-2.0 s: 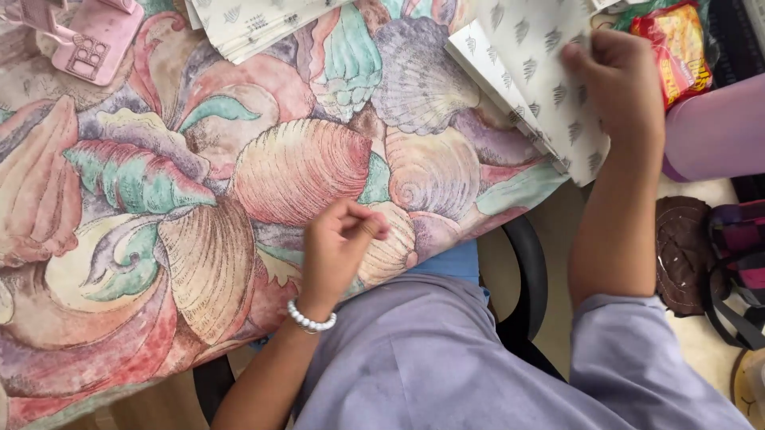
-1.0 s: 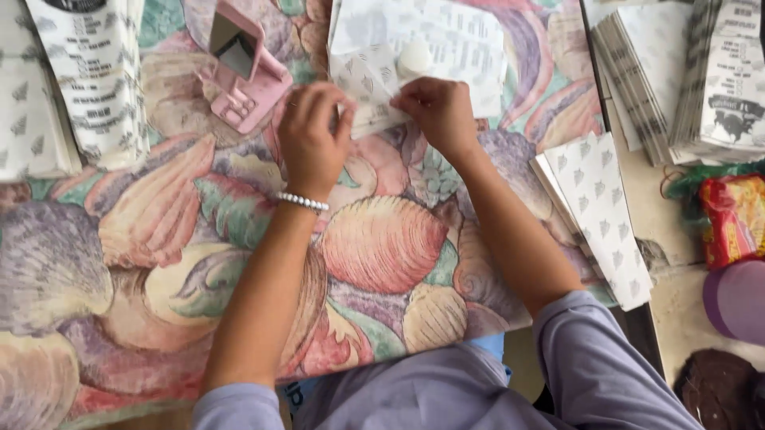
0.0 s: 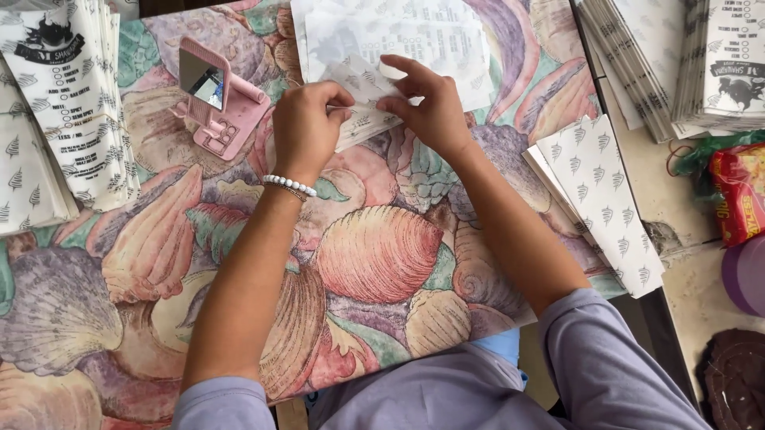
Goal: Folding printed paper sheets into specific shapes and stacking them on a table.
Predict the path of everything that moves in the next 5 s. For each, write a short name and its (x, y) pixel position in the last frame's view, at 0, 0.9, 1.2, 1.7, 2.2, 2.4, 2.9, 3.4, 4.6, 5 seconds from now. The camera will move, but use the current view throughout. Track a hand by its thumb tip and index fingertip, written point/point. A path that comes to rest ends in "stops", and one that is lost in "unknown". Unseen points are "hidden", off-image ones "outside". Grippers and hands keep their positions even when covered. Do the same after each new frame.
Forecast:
white paper sheet printed with logo and leaves: (392, 57) (370, 118) (360, 215) (367, 320) (412, 366) (423, 342) (410, 347) (433, 345) (416, 339) (411, 335)
left hand: (349, 111)/(352, 103) (322, 144)/(316, 129) (280, 229)/(277, 219) (284, 289)/(281, 270) (296, 304)/(275, 278) (320, 298)/(309, 281) (321, 297)/(313, 287) (330, 299)/(325, 273) (302, 308)/(312, 308) (316, 290)/(327, 288)
right hand: (378, 103)/(383, 62) (380, 71)/(380, 27) (379, 86)/(397, 24) (450, 235)/(452, 190) (463, 290)/(499, 192) (454, 260)/(483, 214) (485, 240)/(504, 216) (486, 252)/(517, 225) (481, 255)/(494, 248) (489, 260)/(498, 248)

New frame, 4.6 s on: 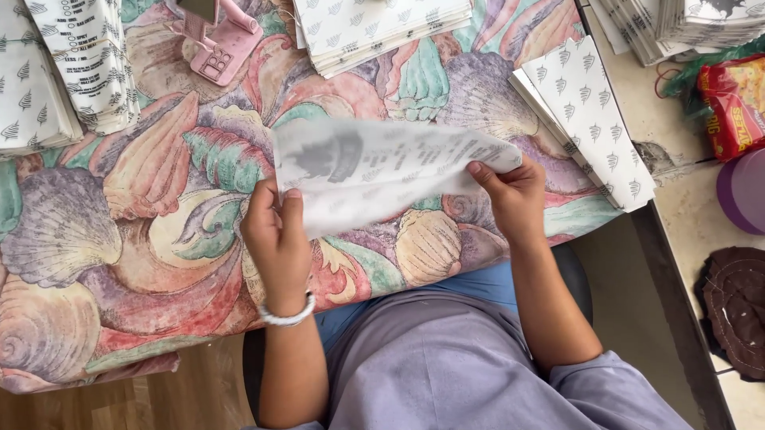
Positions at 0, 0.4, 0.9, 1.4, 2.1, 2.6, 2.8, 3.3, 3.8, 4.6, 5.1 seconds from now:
white paper sheet printed with logo and leaves: (388, 170) (386, 164) (392, 160) (378, 128) (397, 119) (390, 127) (394, 123) (393, 123) (393, 124) (376, 124) (412, 204)
left hand: (290, 194)/(300, 199) (303, 176)/(314, 181) (306, 181)/(304, 170) (304, 139)/(309, 128) (310, 145)/(309, 135) (288, 148)/(299, 137) (299, 149)/(304, 141) (297, 149)/(300, 144) (299, 153)/(304, 147) (299, 157)/(308, 153) (328, 180)/(307, 153)
right hand: (468, 163)/(480, 155) (475, 168)/(484, 156) (462, 167)/(474, 165) (455, 137)/(467, 126) (451, 134)/(466, 121) (453, 129)/(471, 110) (448, 136)/(462, 116) (459, 119)/(491, 65) (456, 116)/(482, 63) (399, 78)/(399, 76) (397, 150)/(397, 148)

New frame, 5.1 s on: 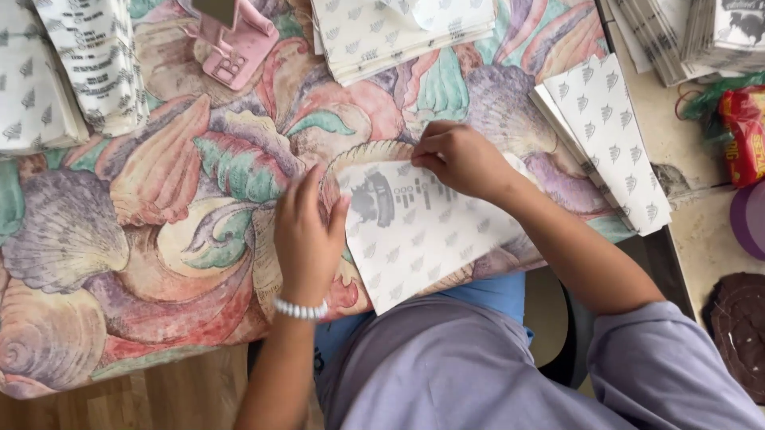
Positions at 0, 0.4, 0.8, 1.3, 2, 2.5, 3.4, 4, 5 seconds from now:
white paper sheet printed with logo and leaves: (428, 217) (422, 213) (431, 201) (419, 172) (422, 169) (414, 169) (388, 216) (408, 216) (416, 207)
left hand: (344, 191)/(323, 162) (350, 162)/(355, 160) (377, 165)/(341, 126) (344, 189)/(353, 186) (319, 201)/(322, 189) (306, 202)/(312, 193) (304, 247)/(325, 252) (341, 223)/(339, 229) (362, 170)/(364, 161)
right hand: (415, 161)/(414, 159) (411, 155)/(411, 153) (425, 154)/(424, 153) (500, 192)/(507, 86) (468, 169)/(485, 146) (462, 178)/(478, 160) (418, 176)/(419, 167) (400, 151)/(402, 151) (396, 159)/(397, 157)

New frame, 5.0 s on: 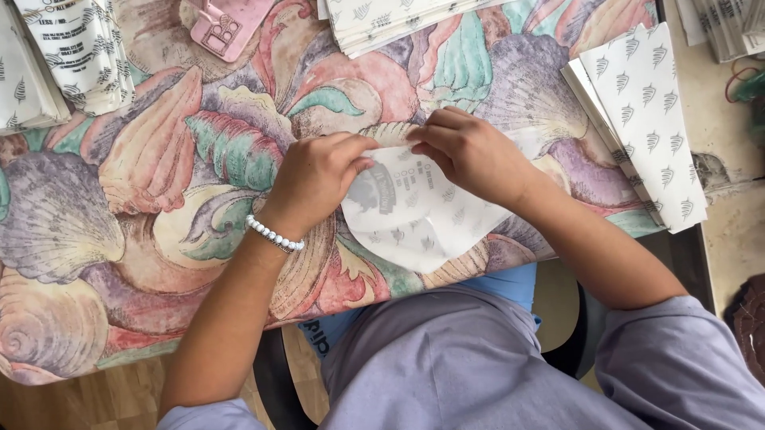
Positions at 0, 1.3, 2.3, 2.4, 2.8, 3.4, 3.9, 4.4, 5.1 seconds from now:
white paper sheet printed with logo and leaves: (433, 201) (429, 182) (417, 208) (421, 206) (429, 204) (421, 212) (429, 200) stops
left hand: (373, 159)/(376, 148) (341, 136)/(346, 142) (324, 153)/(322, 160) (310, 154)/(311, 158) (375, 175)/(380, 162) (359, 198)/(384, 155) (370, 184)/(380, 143) stops
right hand: (412, 147)/(413, 145) (404, 131)/(415, 136) (404, 153)/(404, 148) (400, 160)/(402, 153) (399, 152)/(406, 151) (403, 151)/(398, 144) (481, 130)/(465, 134) (524, 118)/(467, 125) (517, 119)/(478, 123)

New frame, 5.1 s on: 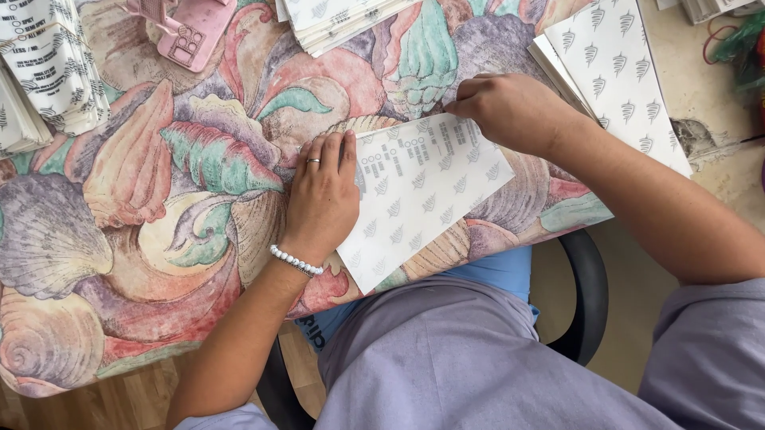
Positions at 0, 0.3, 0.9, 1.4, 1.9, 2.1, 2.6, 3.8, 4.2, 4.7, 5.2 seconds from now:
white paper sheet printed with logo and leaves: (409, 191) (408, 187) (406, 193) (408, 192) (408, 189) (410, 186) (412, 192) (402, 193) (407, 189) (419, 180) (375, 125)
left hand: (347, 174)/(350, 134) (347, 175)/(349, 134) (344, 183)/(358, 133) (348, 177)/(376, 135) (352, 174)/(380, 133) (353, 175)/(380, 134) (358, 176)/(380, 130) (347, 178)/(355, 137) (348, 170)/(351, 140) (422, 158)/(414, 140) (333, 155)/(321, 138)
right hand: (487, 101)/(449, 110) (474, 114)/(453, 112) (461, 133)/(447, 126) (462, 135)/(423, 127) (459, 131)/(448, 125) (462, 127)/(469, 127) (437, 136)/(435, 138) (412, 135)/(409, 137) (490, 123)/(476, 123) (491, 118)/(478, 99) (429, 137)/(428, 119)

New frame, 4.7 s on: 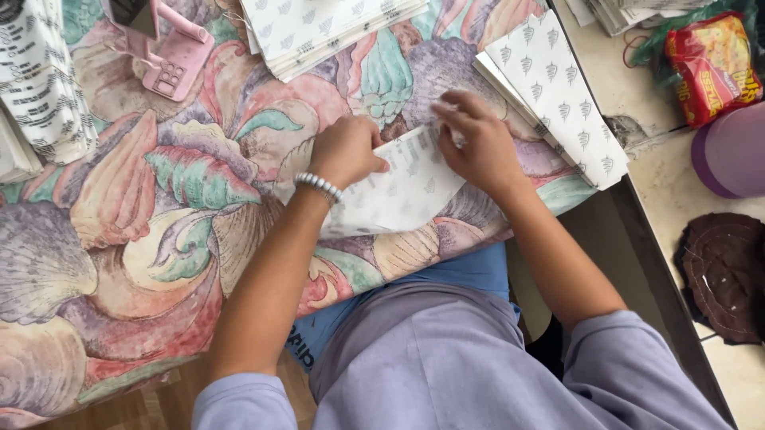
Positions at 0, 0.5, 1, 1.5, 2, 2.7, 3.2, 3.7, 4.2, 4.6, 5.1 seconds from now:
white paper sheet printed with logo and leaves: (385, 189) (332, 134) (419, 196) (397, 178) (405, 168) (405, 178) stops
left hand: (386, 169)/(378, 153) (294, 160)/(283, 147) (179, 256)/(238, 167) (313, 191)/(317, 182) (333, 221)/(336, 210) (334, 240)/(340, 235) (339, 239)/(338, 234) (341, 240)/(344, 234) (340, 238)/(342, 234) stops
right hand: (441, 128)/(428, 112) (382, 143)/(380, 127) (405, 145)/(395, 144) (377, 150)/(365, 141) (364, 257)/(348, 244) (370, 227)/(369, 228) (402, 210)/(401, 210) (375, 218)/(377, 216) (399, 213)/(401, 214) (419, 206)/(420, 203) (429, 201)/(429, 201)

